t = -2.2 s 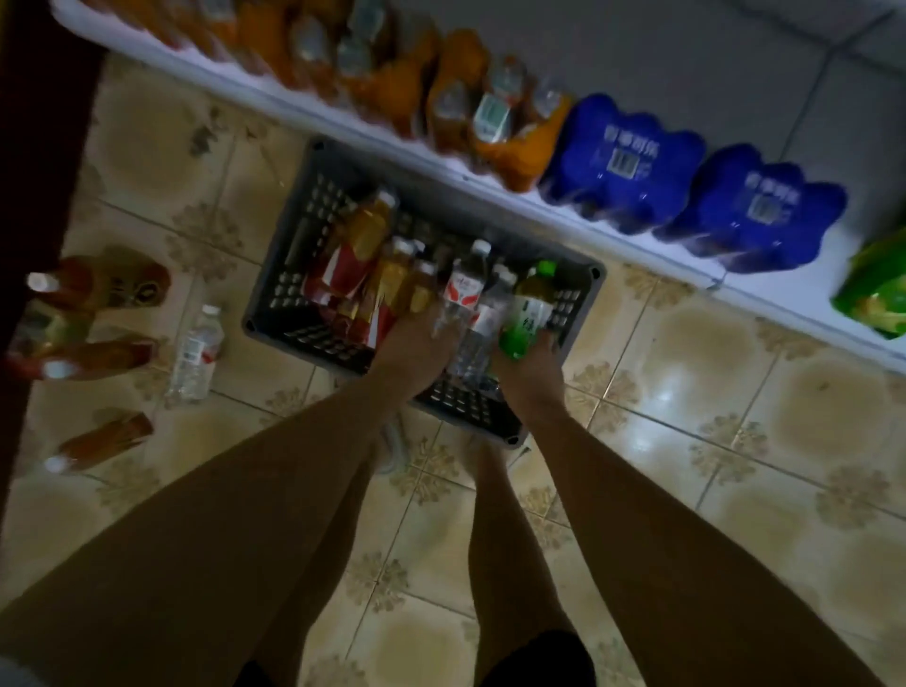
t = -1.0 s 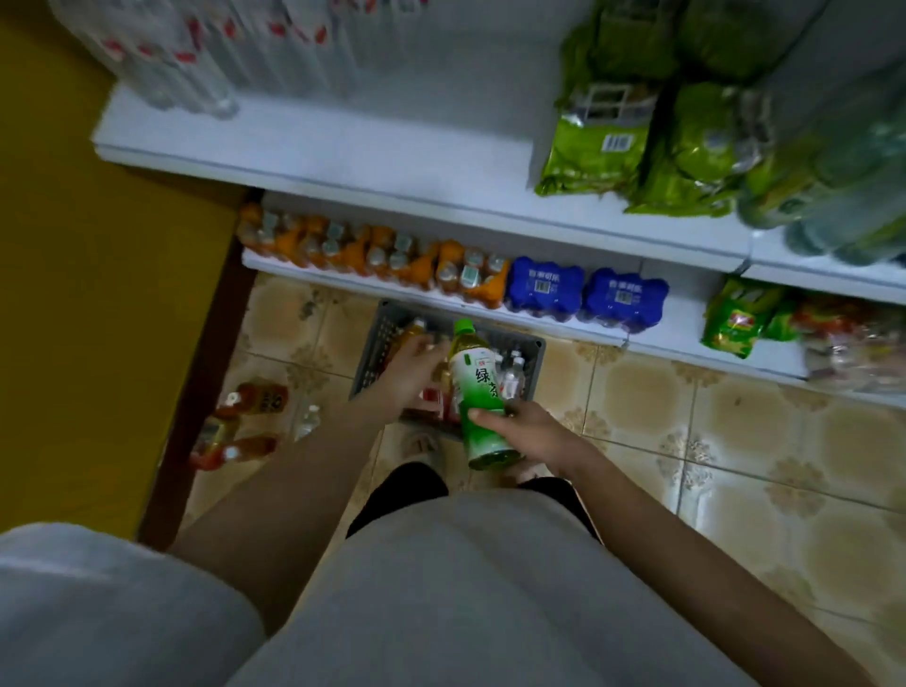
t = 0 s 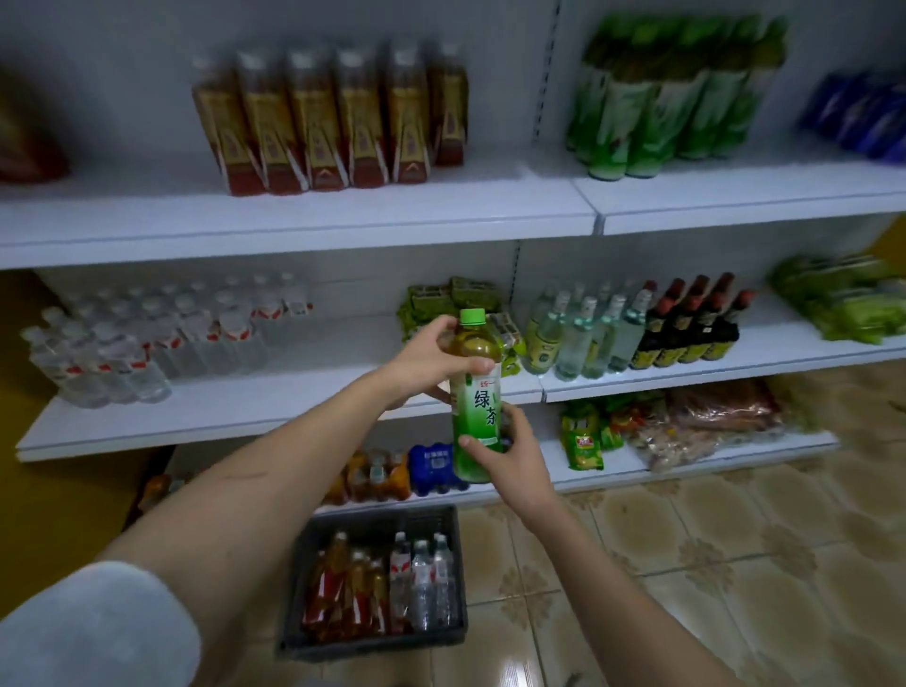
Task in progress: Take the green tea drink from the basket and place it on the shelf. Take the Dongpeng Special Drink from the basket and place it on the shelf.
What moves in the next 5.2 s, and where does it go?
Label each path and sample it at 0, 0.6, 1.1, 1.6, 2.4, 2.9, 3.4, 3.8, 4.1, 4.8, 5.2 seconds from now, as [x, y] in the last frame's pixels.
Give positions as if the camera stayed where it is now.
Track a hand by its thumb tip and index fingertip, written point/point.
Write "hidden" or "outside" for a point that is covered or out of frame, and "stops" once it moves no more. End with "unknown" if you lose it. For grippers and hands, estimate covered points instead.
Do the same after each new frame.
green tea bottle: [476, 399] [772, 276] [774, 131] [718, 104] [707, 106] stops
left hand: [490, 368]/[471, 332] [821, 244]/[786, 195] [822, 90]/[806, 24] [752, 70]/[756, 1] [734, 78]/[742, 12] [719, 213]/[688, 187] [585, 323]/[538, 310] [365, 453]/[337, 440] [310, 501]/[287, 493] [356, 543]/[352, 551] [337, 588]/[335, 595]
right hand: [462, 441]/[484, 409] [754, 318]/[782, 283] [751, 169]/[779, 143] [698, 134]/[721, 110] [703, 144]/[717, 130] [713, 236]/[714, 220] [604, 332]/[604, 311] [400, 455]/[413, 425] [349, 522]/[369, 492] [359, 570]/[380, 564] [338, 584]/[371, 579]

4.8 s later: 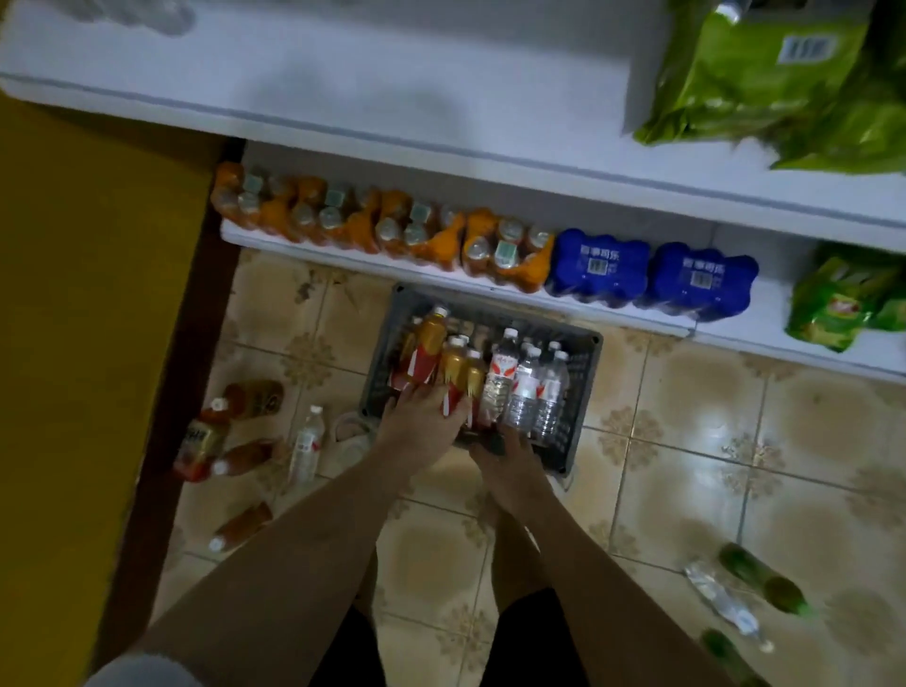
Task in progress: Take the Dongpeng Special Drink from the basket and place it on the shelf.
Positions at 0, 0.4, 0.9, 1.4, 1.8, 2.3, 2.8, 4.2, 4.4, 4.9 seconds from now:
gold and red Dongpeng drink bottle: [452, 371] [452, 371] [445, 386] [404, 389] [388, 387] [382, 397] [424, 443] hidden hidden hidden
gold and red Dongpeng drink bottle: [423, 348] [423, 348] [423, 348] [423, 348] [443, 339] [450, 400] [526, 459] hidden hidden hidden
left hand: [467, 405]/[457, 394] [427, 391]/[423, 391] [419, 385]/[417, 384] [418, 369]/[403, 363] [400, 369]/[384, 361] [397, 377]/[380, 366] [451, 421]/[437, 386] unknown
right hand: [464, 440]/[491, 419] [428, 382]/[465, 383] [419, 385]/[439, 385] [426, 359]/[419, 370] [413, 346]/[447, 343] [422, 408]/[436, 396] [482, 566]/[527, 460] unknown

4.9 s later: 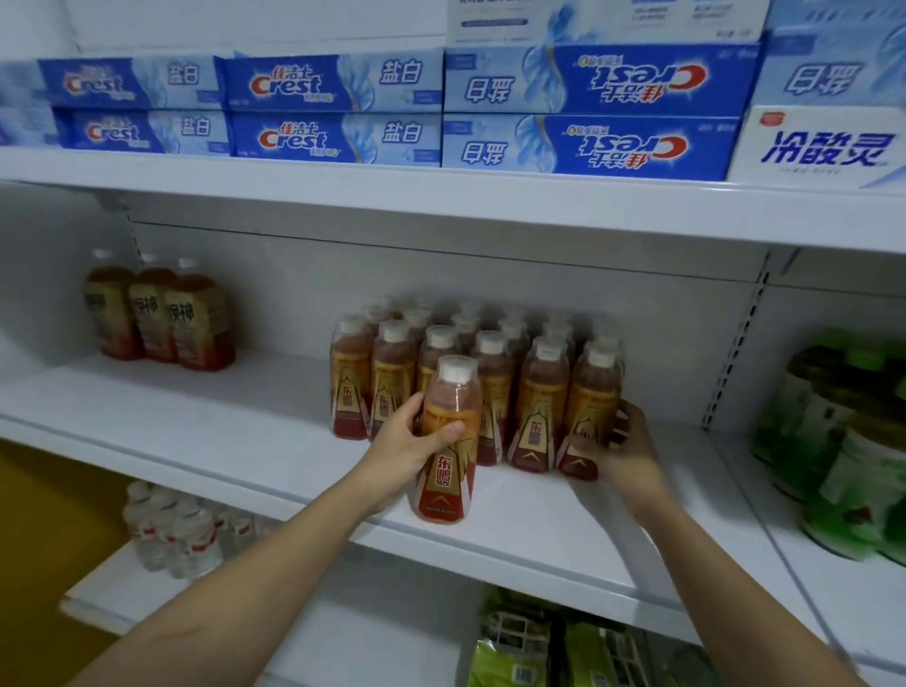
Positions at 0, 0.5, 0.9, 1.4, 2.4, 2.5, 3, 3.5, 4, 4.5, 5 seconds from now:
gold and red Dongpeng drink bottle: [449, 442] [370, 429] [353, 403] [359, 393] [343, 397] stops
left hand: [464, 430]/[456, 400] [362, 421]/[362, 386] [343, 442]/[321, 385] [348, 438]/[313, 384] outside outside outside outside outside outside outside
right hand: [570, 443]/[608, 405] [343, 472]/[375, 435] [314, 447]/[338, 425] [312, 449]/[340, 433] outside outside outside outside outside outside outside

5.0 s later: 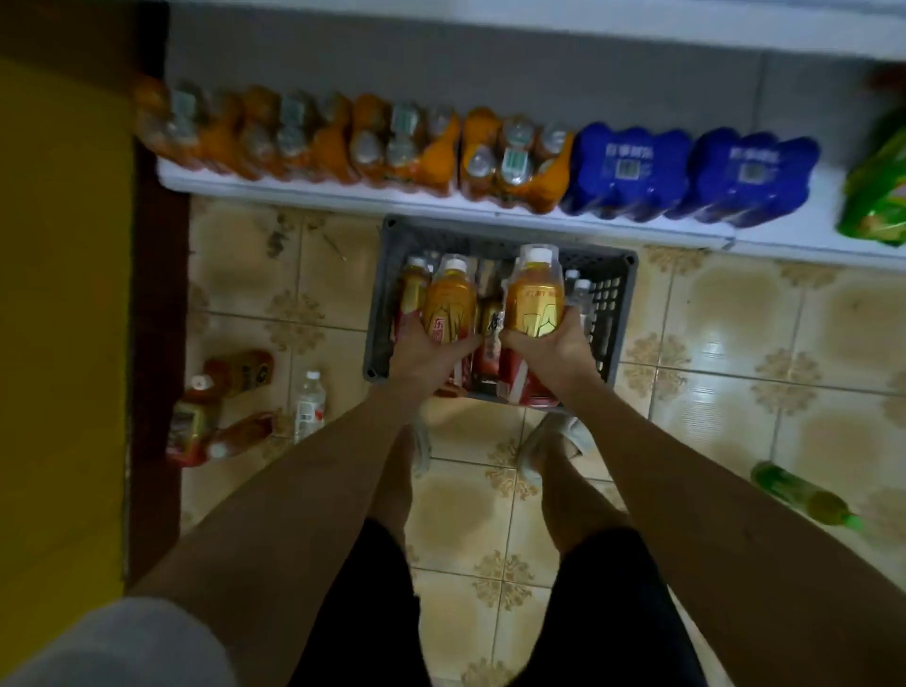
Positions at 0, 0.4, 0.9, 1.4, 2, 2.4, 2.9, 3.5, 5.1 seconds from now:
gold and red Dongpeng drink bottle: [449, 323] [360, 343] hidden hidden hidden hidden hidden hidden hidden
gold and red Dongpeng drink bottle: [532, 323] [625, 359] hidden hidden hidden hidden hidden hidden hidden
left hand: [484, 337]/[433, 319] [428, 316]/[376, 293] unknown
right hand: [503, 337]/[541, 318] [664, 254]/[588, 306] unknown

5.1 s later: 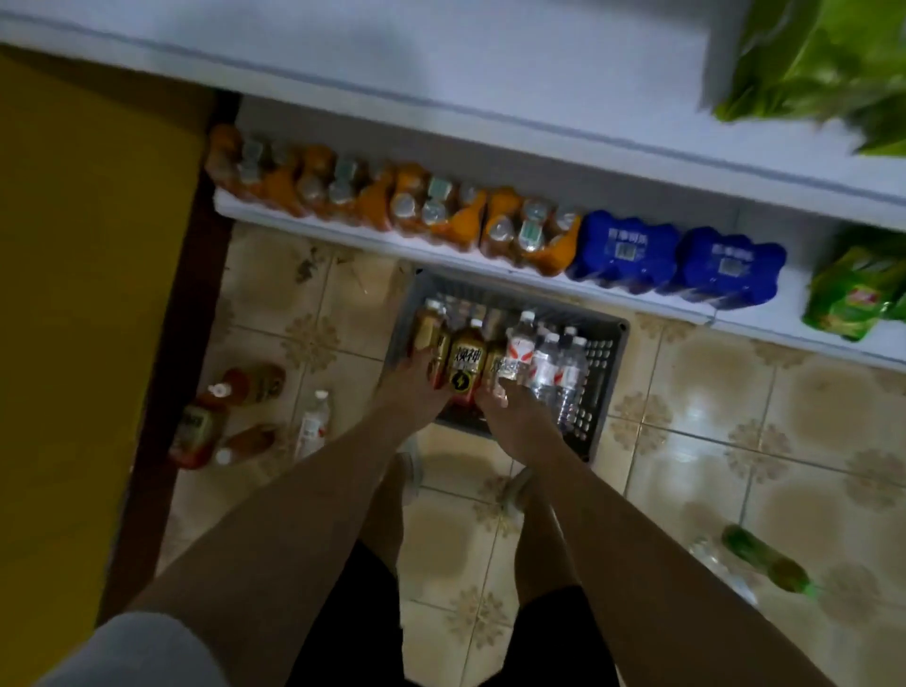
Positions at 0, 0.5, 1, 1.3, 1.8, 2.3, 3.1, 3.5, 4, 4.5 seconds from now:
gold and red Dongpeng drink bottle: [426, 333] [426, 333] [439, 347] [471, 347] [549, 349] hidden hidden hidden hidden hidden
right hand: [478, 399]/[490, 383] [466, 393]/[469, 399] [479, 390]/[480, 395] [486, 357]/[479, 368] [560, 347]/[542, 342] unknown

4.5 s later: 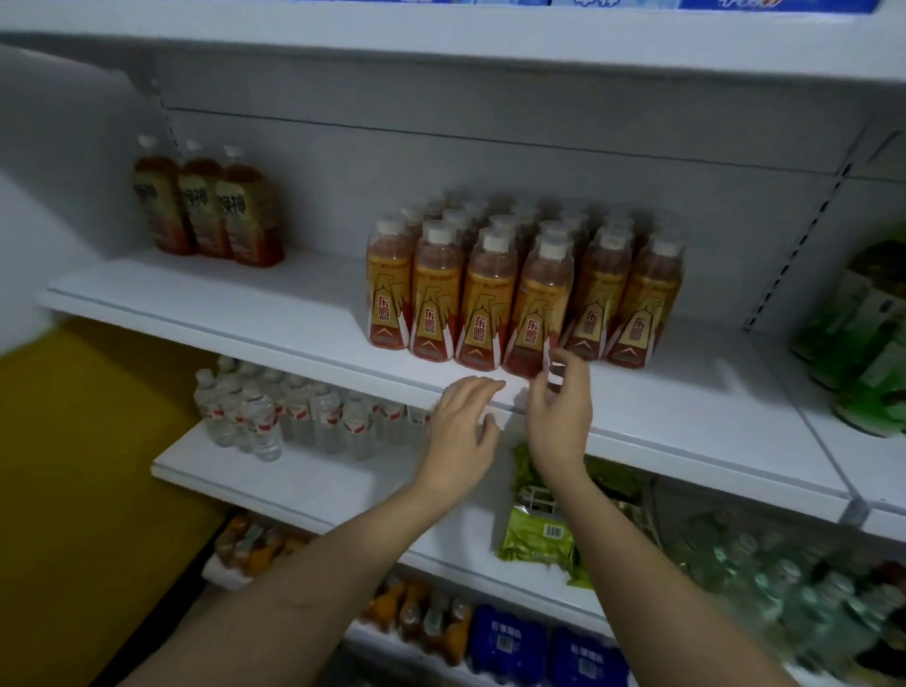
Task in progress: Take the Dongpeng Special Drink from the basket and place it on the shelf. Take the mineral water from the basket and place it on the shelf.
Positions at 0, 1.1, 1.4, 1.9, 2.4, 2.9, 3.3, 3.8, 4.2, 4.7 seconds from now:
left hand: [486, 414]/[497, 382] [373, 667]/[365, 638] outside outside outside outside outside outside outside outside
right hand: [541, 373]/[551, 351] outside outside outside outside outside outside outside outside outside

